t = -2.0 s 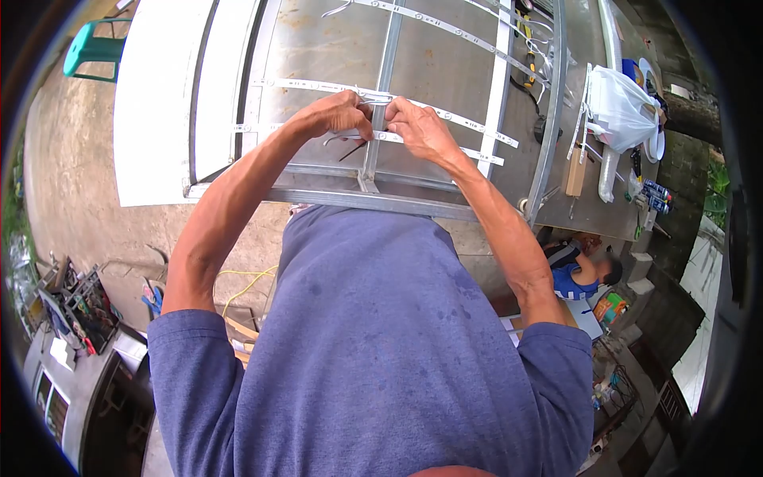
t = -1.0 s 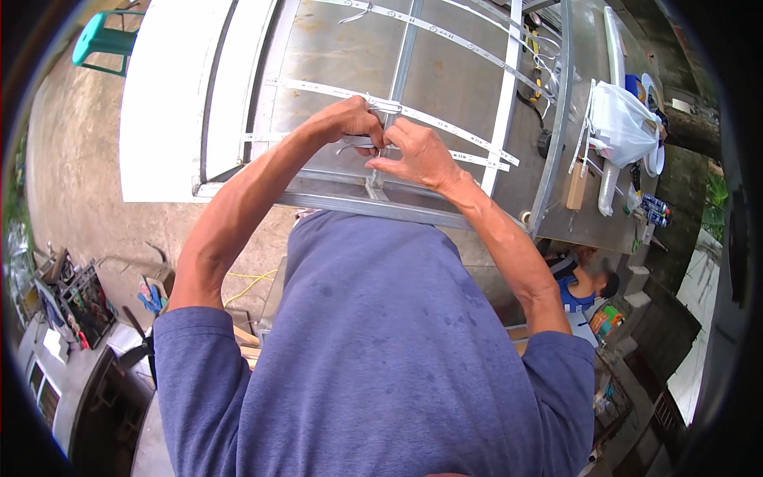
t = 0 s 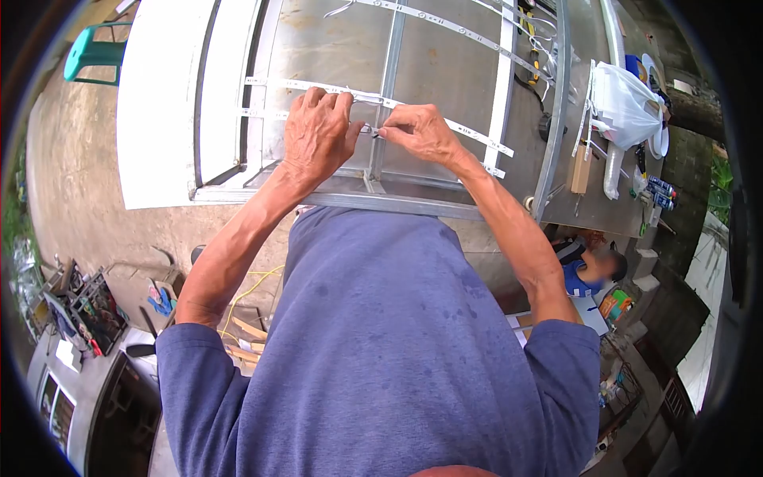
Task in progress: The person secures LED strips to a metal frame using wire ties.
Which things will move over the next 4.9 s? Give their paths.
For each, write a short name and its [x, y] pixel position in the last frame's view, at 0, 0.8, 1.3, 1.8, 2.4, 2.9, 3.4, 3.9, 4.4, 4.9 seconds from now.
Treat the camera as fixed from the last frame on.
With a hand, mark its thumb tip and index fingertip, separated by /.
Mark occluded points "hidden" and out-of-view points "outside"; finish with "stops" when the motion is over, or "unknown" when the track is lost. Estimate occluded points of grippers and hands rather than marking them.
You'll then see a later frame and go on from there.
left hand: [361, 124]/[353, 105] [377, 137]/[378, 127] [375, 138]/[374, 129] stops
right hand: [383, 134]/[384, 130] [391, 130]/[385, 125] [394, 127]/[383, 124] [394, 129]/[382, 123] [391, 129]/[381, 122] [394, 125]/[383, 113] stops

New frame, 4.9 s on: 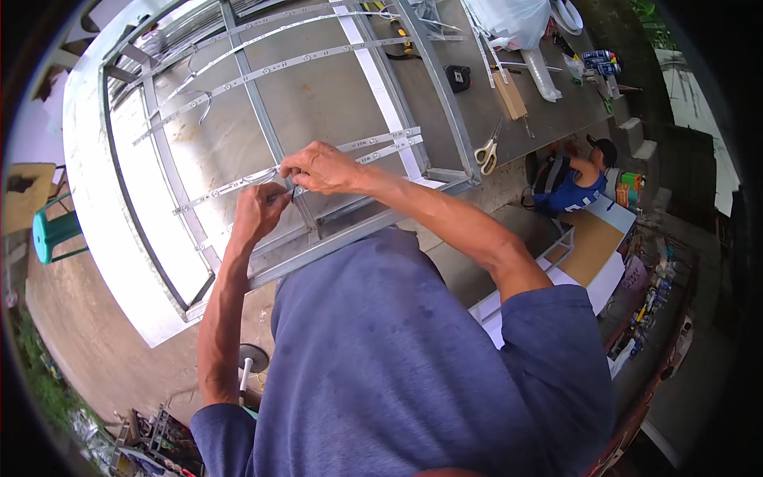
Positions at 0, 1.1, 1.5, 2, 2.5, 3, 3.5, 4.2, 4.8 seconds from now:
right hand: [297, 177]/[287, 173] [294, 178]/[285, 174] [295, 180]/[286, 175] [294, 179]/[286, 175] [293, 181]/[286, 177] [294, 172]/[285, 171] [298, 170]/[291, 166] [297, 171]/[296, 166] [299, 182]/[308, 179]

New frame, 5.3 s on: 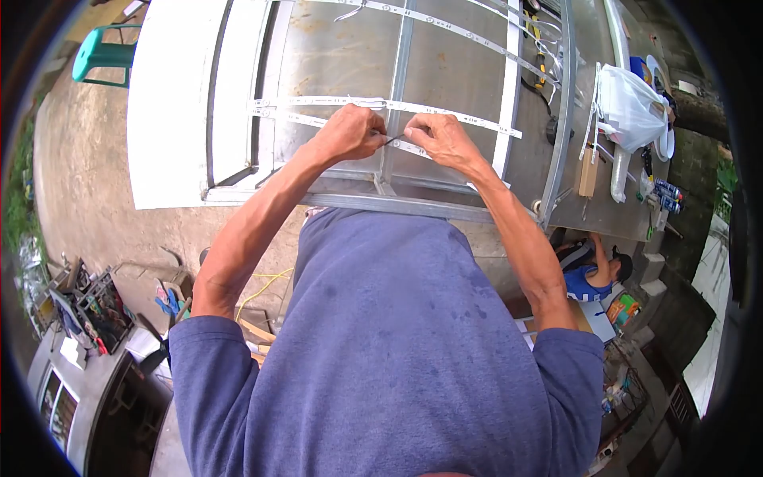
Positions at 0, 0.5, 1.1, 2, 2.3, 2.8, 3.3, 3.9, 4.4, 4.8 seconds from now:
white LED strip: [381, 140] [383, 139] [379, 140] [375, 140] [361, 136] [364, 139] [380, 139] stops
left hand: [380, 139]/[380, 132] [378, 141]/[378, 135] [375, 142]/[374, 136] [147, 179]/[158, 171] [235, 141]/[239, 132] [257, 119]/[256, 127] [256, 122]/[258, 130] stops
right hand: [408, 134]/[411, 135] [411, 140]/[413, 128] [408, 150]/[410, 130] [371, 144]/[366, 135] [370, 147]/[362, 134] [371, 145]/[361, 129] [415, 153]/[411, 133] [410, 149]/[402, 133] [421, 152]/[416, 127] [438, 156]/[438, 130]

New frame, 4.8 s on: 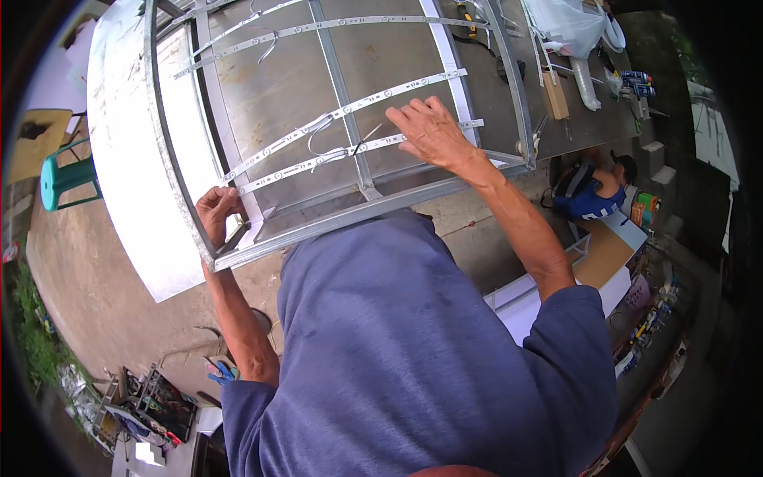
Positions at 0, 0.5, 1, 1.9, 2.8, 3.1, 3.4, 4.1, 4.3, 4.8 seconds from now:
white LED strip: [348, 151] [346, 152] [347, 152] [344, 154] [338, 169] [342, 173] [346, 170] [344, 172] [339, 179] [343, 169]
right hand: [405, 143]/[395, 119] [409, 142]/[408, 132] [407, 146]/[405, 135] [480, 81]/[482, 70] [499, 5]/[494, 2] [491, 0]/outside [489, 3]/[488, 0] [486, 9]/[484, 9] [480, 6]/[484, 10] [495, 9]/[500, 11]

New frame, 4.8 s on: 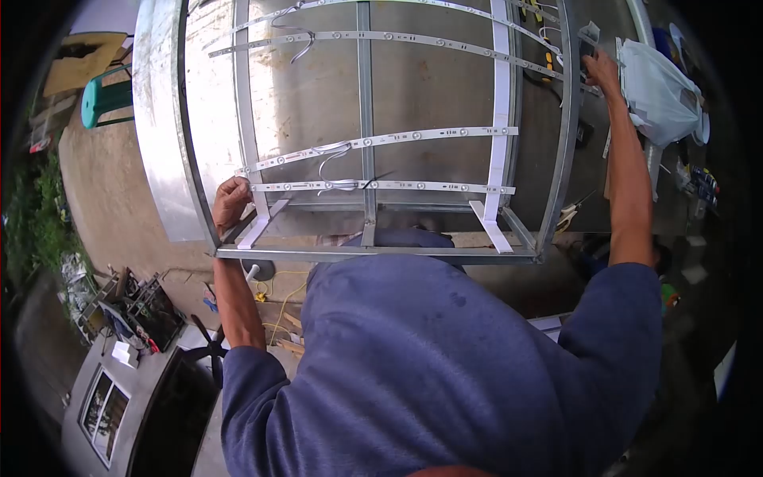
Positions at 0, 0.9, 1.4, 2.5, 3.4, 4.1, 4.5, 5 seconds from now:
white LED strip: [361, 185] [366, 181] [355, 183] [353, 181] [353, 170] [359, 181] [335, 192] [326, 194]
black zip tie: hidden hidden hidden [640, 69] [571, 182] [439, 247] [290, 200] [273, 172]
clear plastic packet of zip ties: [589, 45] [588, 71] [602, 56] [610, 70] [594, 94] hidden hidden hidden
left hand: [241, 185]/[245, 190] [242, 184]/[246, 188] [242, 184]/[244, 188] [242, 184]/[245, 187] [241, 179]/[247, 182] [250, 157]/[253, 160] [246, 168]/[244, 174] [243, 180]/[244, 191]
right hand: [585, 56]/[590, 60] [590, 67]/[589, 61] [621, 65]/[617, 56] [649, 82]/[642, 71] [574, 175]/[575, 171] [448, 248]/[452, 228] [308, 209]/[309, 199] [286, 163]/[295, 159]

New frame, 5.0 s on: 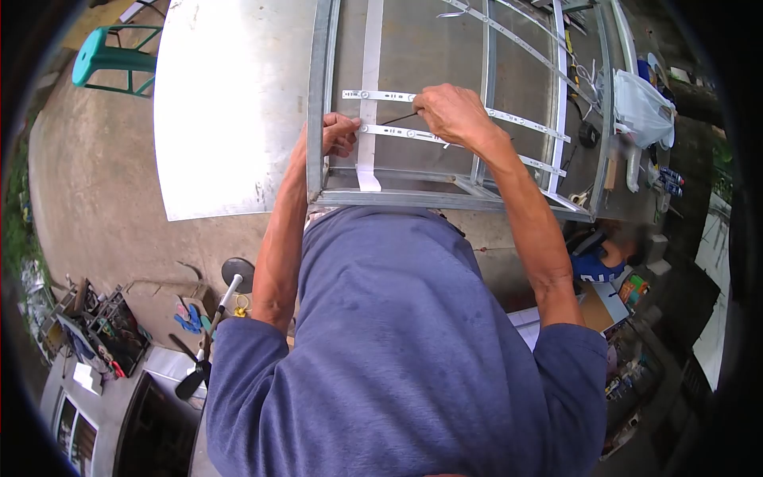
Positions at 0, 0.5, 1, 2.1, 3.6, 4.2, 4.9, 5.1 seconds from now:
black zip tie: [401, 118] [528, 144] [515, 161] [446, 118] [361, 141] [362, 139] stops
left hand: [358, 119]/[353, 133] [357, 123]/[356, 132] [356, 130]/[355, 137] [357, 128]/[355, 138] [358, 127]/[358, 134] [350, 128]/[354, 133] [358, 132]/[358, 126] [361, 136]/[365, 131]
right hand: [428, 108]/[429, 109] [534, 152]/[537, 144] [526, 165]/[529, 156] [475, 114]/[472, 110] [385, 121]/[385, 118] [354, 153]/[346, 148] [374, 133]/[371, 132] [377, 129]/[375, 128]

